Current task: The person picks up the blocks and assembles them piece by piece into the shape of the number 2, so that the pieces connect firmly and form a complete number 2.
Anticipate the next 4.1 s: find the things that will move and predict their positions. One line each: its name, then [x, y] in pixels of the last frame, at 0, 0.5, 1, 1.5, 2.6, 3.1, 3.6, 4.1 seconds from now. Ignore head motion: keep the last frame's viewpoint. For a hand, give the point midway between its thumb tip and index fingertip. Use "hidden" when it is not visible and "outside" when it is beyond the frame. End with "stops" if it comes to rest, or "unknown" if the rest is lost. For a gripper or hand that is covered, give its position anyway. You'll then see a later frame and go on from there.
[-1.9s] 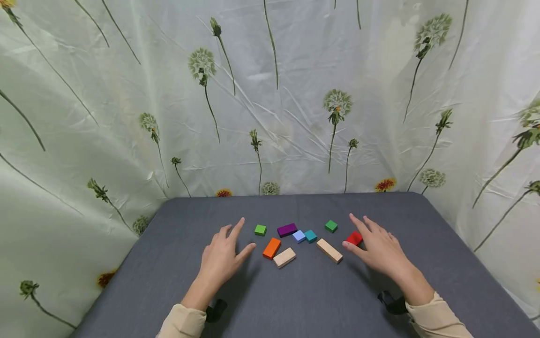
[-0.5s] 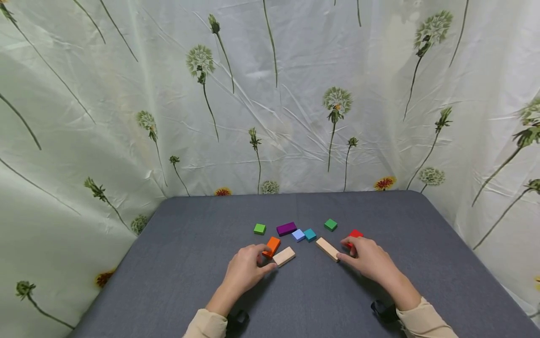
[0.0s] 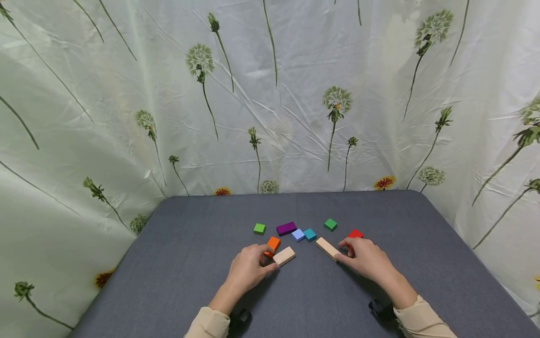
short pale wooden block: [284, 256] [284, 256] [283, 256] [284, 261] [281, 270] [281, 270] [282, 273] [284, 275]
long tan wooden block: [328, 249] [328, 248] [329, 248] [329, 249] [327, 257] [324, 266] [316, 272] [311, 276]
left hand: [273, 263] [275, 266] [274, 266] [273, 270] [270, 275] [270, 274] [271, 277] [274, 279]
right hand: [335, 255] [335, 257] [335, 259] [336, 260] [337, 265] [334, 271] [326, 277] [321, 281]

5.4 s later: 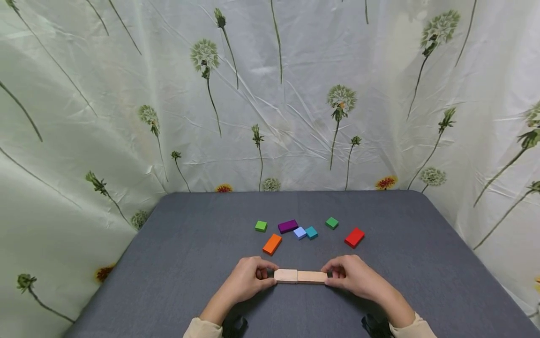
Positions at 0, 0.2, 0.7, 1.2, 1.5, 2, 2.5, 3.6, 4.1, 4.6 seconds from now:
right hand: [322, 283] [322, 284] [323, 285] [321, 283] [317, 275] [303, 259] [285, 244] [271, 241] stops

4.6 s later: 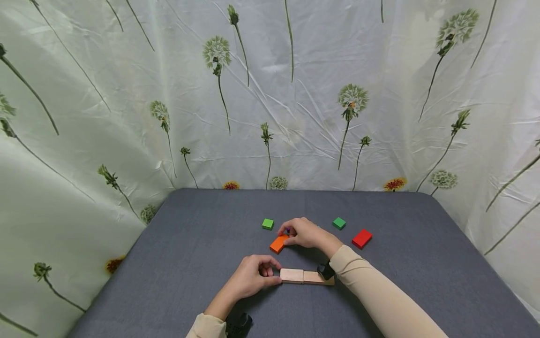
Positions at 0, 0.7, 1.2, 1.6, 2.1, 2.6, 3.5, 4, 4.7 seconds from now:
orange block: [279, 243] [286, 247] [288, 250] [289, 253] [287, 258] stops
right hand: [279, 242] [286, 246] [289, 249] [290, 253] [289, 258] [289, 259] [288, 259] [288, 259] [289, 255]

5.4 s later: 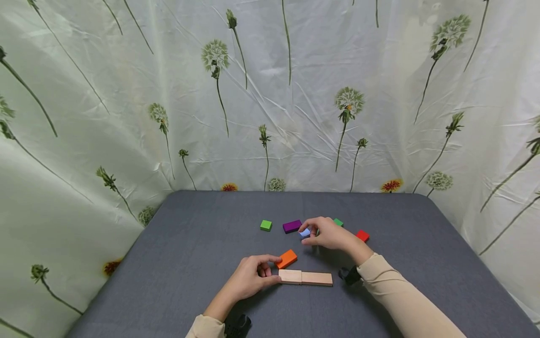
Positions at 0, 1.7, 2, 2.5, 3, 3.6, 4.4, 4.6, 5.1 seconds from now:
red block: [362, 237] [362, 237] [360, 239] [357, 240] [352, 241] [349, 242] [329, 245] [324, 245] [313, 246]
right hand: [299, 239] [360, 239] [362, 239] [360, 240] [354, 242] [353, 244] [331, 246] [326, 247] [315, 246]

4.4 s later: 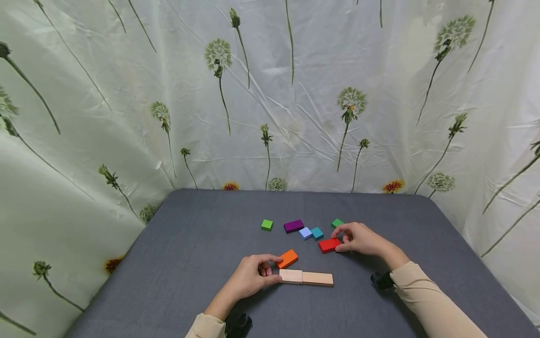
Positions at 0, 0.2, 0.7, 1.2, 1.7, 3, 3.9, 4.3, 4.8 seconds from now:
red block: [330, 245] [325, 245] [314, 246] [306, 246] stops
right hand: [333, 247] [327, 247] [316, 246] [308, 247] [306, 248] [304, 247] [310, 231] [306, 232] [304, 233]

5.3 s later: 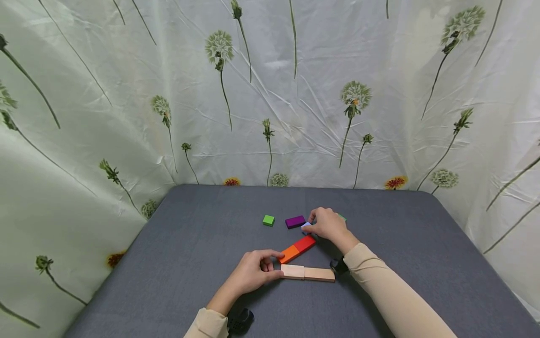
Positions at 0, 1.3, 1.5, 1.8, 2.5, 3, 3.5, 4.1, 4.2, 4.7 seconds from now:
light blue square block: [306, 226] [320, 227] [319, 229] [319, 232] stops
right hand: [305, 230] [318, 229] [317, 231] [316, 234] stops

